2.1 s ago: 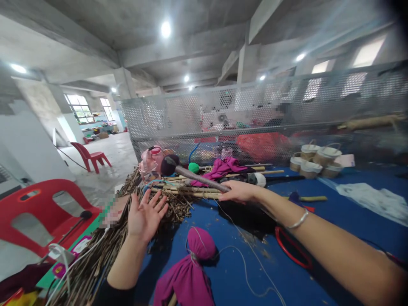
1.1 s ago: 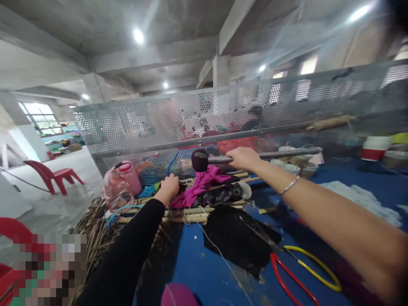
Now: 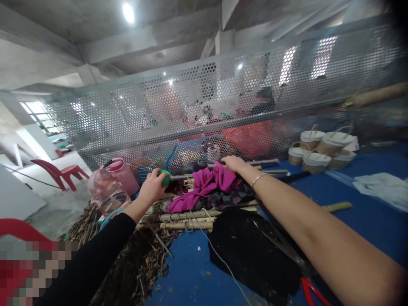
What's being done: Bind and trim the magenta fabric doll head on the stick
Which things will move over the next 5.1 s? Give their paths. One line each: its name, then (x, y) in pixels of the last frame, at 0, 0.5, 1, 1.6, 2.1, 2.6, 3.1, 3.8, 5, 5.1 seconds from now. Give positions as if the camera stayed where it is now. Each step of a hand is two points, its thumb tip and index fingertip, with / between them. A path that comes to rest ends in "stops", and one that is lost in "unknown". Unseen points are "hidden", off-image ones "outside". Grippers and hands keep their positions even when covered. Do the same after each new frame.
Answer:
magenta fabric doll head on a stick: outside outside outside outside (191, 300) outside outside outside (209, 297) outside
gray stick with dark fabric head: (233, 164) (251, 169) stops
stick with green fabric head: (164, 178) (178, 177) (173, 181) stops
left hand: (167, 187)/(170, 176) (179, 182)/(180, 170) (163, 181)/(163, 171) outside outside unknown
right hand: (221, 165)/(222, 162) (216, 177)/(212, 173) (205, 202)/(200, 192) outside unknown

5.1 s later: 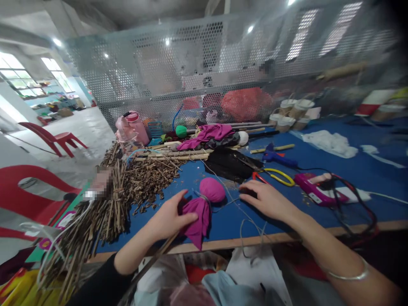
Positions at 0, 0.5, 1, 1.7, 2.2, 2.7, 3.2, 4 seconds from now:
magenta fabric doll head on a stick: (204, 204) (192, 185) (191, 188) (201, 187) (206, 200) (223, 190) (222, 180) (227, 185)
red and yellow handled scissors: (265, 173) (262, 174) (263, 179) (225, 172) (234, 170) (283, 189) (264, 215) (294, 192)
left hand: (195, 216)/(190, 191) (182, 206)/(185, 191) (180, 213)/(179, 185) (188, 168)/(190, 183) (175, 240)/(179, 243) (177, 182)/(184, 183) (187, 166)/(192, 166) (218, 192)/(218, 191)
right hand: (241, 192)/(240, 191) (264, 181)/(263, 173) (262, 182)/(266, 170) (218, 176)/(217, 163) (225, 174)/(225, 161) (264, 193)/(264, 180) (253, 225)/(250, 206) (270, 194)/(276, 177)

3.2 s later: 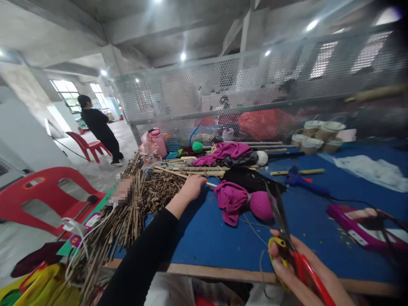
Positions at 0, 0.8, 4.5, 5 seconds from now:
magenta fabric doll head on a stick: (239, 201) (245, 206) (249, 205) (287, 234)
red and yellow handled scissors: (288, 247) (325, 225) hidden (379, 294)
left hand: (203, 181)/(208, 182) (235, 213)/(235, 212) (229, 193)/(229, 187) (248, 210)/(244, 214)
right hand: (275, 257)/(272, 234) (295, 224)/(302, 205) unknown

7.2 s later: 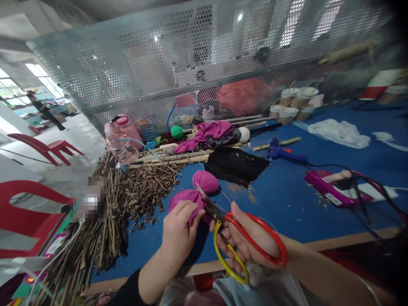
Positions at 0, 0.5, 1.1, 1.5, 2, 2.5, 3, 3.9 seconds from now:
magenta fabric doll head on a stick: (194, 197) (195, 199) (196, 198) (196, 199) (197, 200) (196, 203) (196, 203) (198, 212)
red and yellow handled scissors: (224, 221) (225, 223) (222, 213) (224, 213) (228, 214) (221, 210) (217, 211) (210, 213)
left hand: (200, 211)/(202, 209) (191, 214)/(195, 216) (201, 221)/(204, 225) (207, 229)/(210, 230) (199, 222)/(202, 225) (207, 234)/(208, 240) (221, 255)/(213, 262) (226, 269)/(212, 273)
right hand: (229, 202)/(215, 232) (228, 205)/(221, 237) (218, 192)/(219, 227) (220, 193)/(227, 229) (218, 198)/(229, 228) (212, 197)/(225, 223) unknown

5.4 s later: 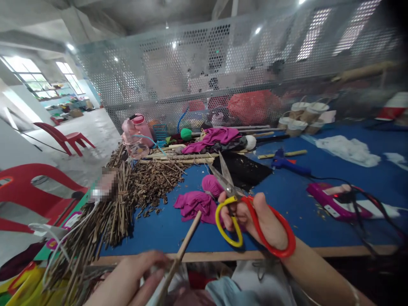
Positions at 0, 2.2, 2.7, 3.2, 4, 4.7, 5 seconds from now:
magenta fabric doll head on a stick: (201, 202) (201, 202) (206, 202) (205, 198) (213, 211) (213, 205) (218, 204)
red and yellow handled scissors: (237, 201) hidden (257, 197) (225, 185) (237, 201) (240, 199) (240, 197)

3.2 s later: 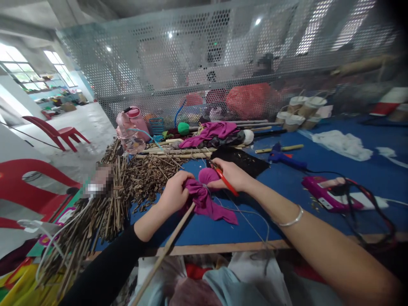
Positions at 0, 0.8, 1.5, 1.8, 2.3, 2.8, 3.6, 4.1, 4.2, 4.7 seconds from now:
magenta fabric doll head on a stick: (203, 192) (213, 206) (213, 200) (218, 198) (217, 197) (213, 198) (202, 198) (196, 198) (195, 198) (194, 194)
red and yellow handled scissors: (223, 178) (235, 194) (238, 193) (238, 191) (240, 189) (261, 248) (236, 230) (224, 222) (225, 220) (215, 214)
left hand: (187, 187)/(196, 182) (209, 223)/(201, 225) (214, 202)/(201, 199) (198, 208)/(194, 181) (206, 184)/(205, 188) (199, 205)/(200, 205) (199, 224)/(204, 224) (200, 228)/(205, 229) (200, 229)/(205, 230) (208, 244)/(214, 249)
right hand: (208, 183)/(212, 167) (230, 202)/(233, 187) (233, 198)/(239, 185) (232, 198)/(239, 186) (232, 194)/(240, 183) (271, 233)/(255, 266) (227, 214)/(227, 239) (215, 207)/(220, 230) (214, 205)/(220, 228) (204, 200)/(210, 224)

